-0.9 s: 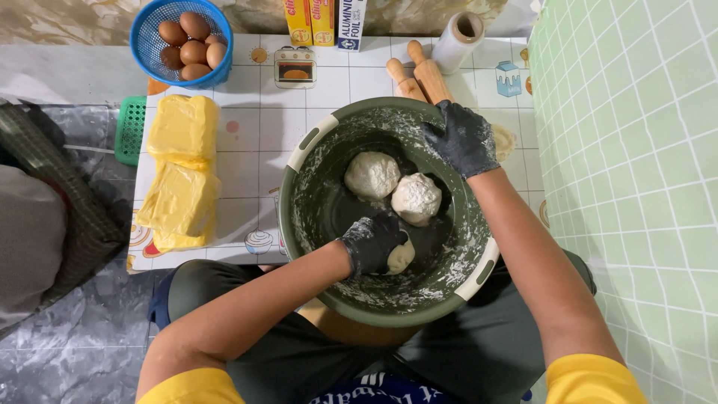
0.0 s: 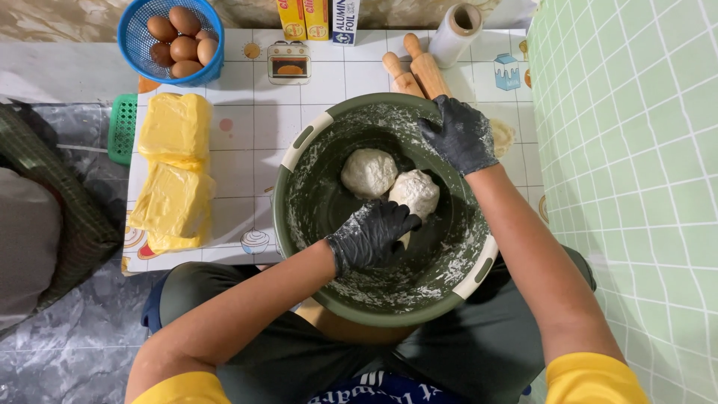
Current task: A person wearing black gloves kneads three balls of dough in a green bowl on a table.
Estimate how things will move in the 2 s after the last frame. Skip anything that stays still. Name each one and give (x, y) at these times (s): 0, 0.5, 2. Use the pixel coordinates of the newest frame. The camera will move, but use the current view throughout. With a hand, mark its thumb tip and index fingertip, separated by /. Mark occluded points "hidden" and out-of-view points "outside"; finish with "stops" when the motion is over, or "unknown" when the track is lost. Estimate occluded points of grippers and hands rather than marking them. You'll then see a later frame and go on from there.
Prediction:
ball of dough: (397, 239) (395, 252) (364, 276)
left hand: (408, 243)/(420, 218) (397, 272)/(408, 232) (397, 291)/(396, 243)

